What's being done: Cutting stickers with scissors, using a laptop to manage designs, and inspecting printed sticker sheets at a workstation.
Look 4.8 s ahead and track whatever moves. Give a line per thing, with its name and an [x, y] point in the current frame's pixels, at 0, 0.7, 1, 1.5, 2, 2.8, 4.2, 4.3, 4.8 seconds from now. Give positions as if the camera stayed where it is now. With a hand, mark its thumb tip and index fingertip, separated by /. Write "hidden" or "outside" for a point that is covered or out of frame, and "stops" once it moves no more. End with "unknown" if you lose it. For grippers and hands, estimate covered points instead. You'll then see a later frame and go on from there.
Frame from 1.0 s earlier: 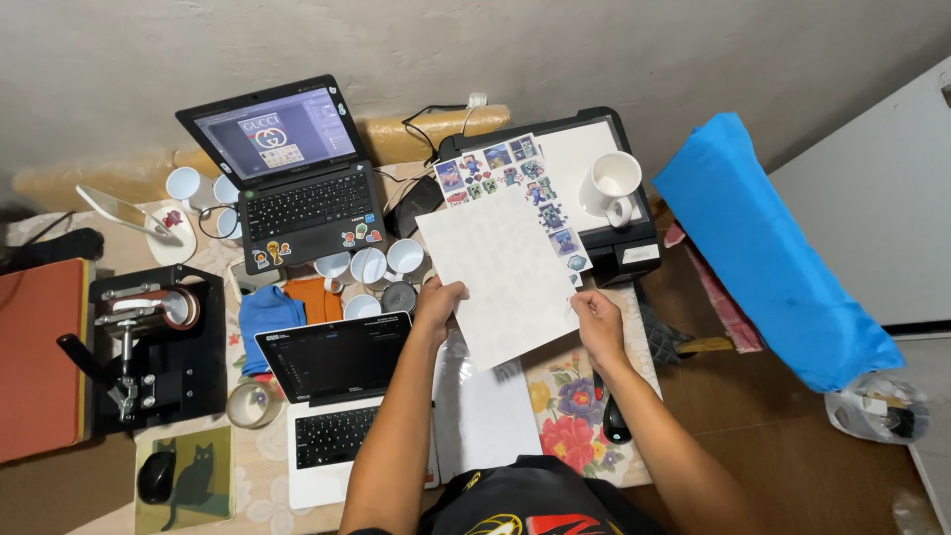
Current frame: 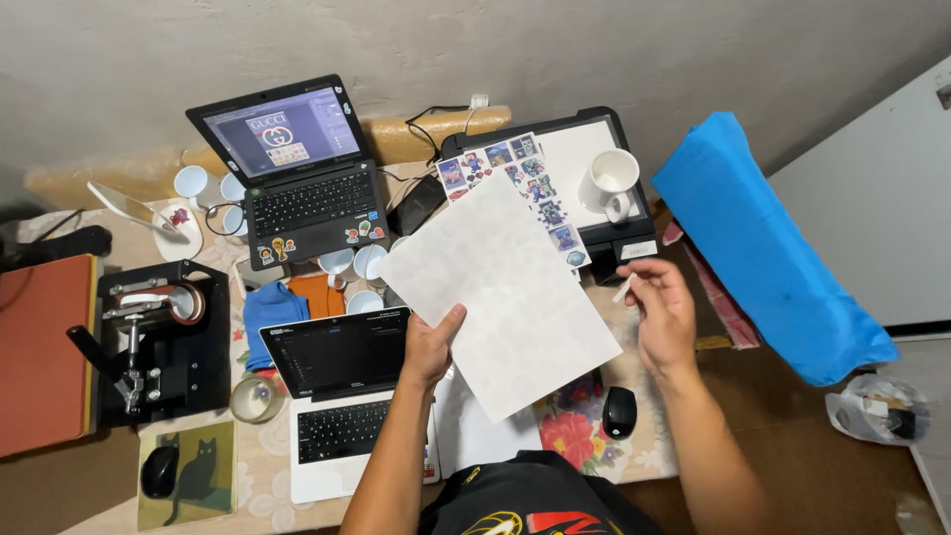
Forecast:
white sticker sheet with blank back: [501, 294] [522, 299] [523, 297] [519, 294] [520, 291] [522, 292] [527, 303] stops
small white paper strip: [624, 288] [602, 241] [593, 241] [589, 231] [593, 220] [597, 226] hidden hidden hidden
left hand: [460, 300]/[453, 289] [478, 305]/[473, 293] [477, 302]/[474, 291] [476, 299]/[472, 291] [478, 293]/[475, 290] [481, 294]/[478, 294] [493, 300]/[487, 307] [493, 302]/[487, 309] [495, 308]/[490, 320]
right hand: [635, 277]/[632, 267] [614, 234]/[613, 216] [603, 241]/[601, 220] [597, 229]/[604, 213] [593, 228]/[600, 214] [584, 238]/[626, 221] [613, 246]/[611, 224] [611, 249]/[611, 221] [603, 261]/[611, 231]

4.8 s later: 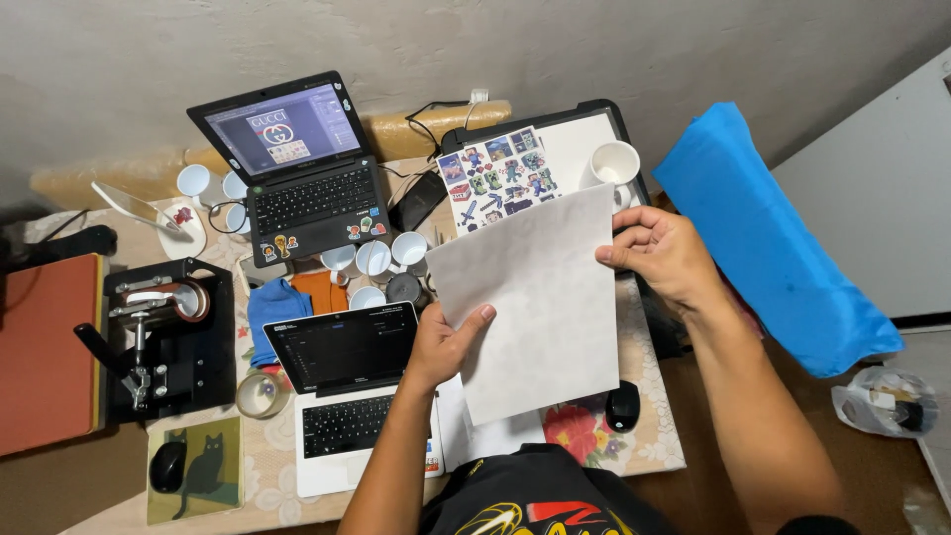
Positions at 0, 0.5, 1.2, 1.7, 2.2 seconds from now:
white sticker sheet with blank back: [530, 302] [532, 301] [517, 297] [499, 289] [425, 293]
left hand: [495, 302]/[491, 314] [493, 301]/[490, 309] [476, 292]/[469, 294] [455, 286]/[448, 283] [409, 285]/[419, 255]
right hand: [604, 254]/[612, 225] [593, 261]/[610, 224] [636, 179]/[647, 167] [603, 178]/[598, 178] [607, 185]/[606, 187]

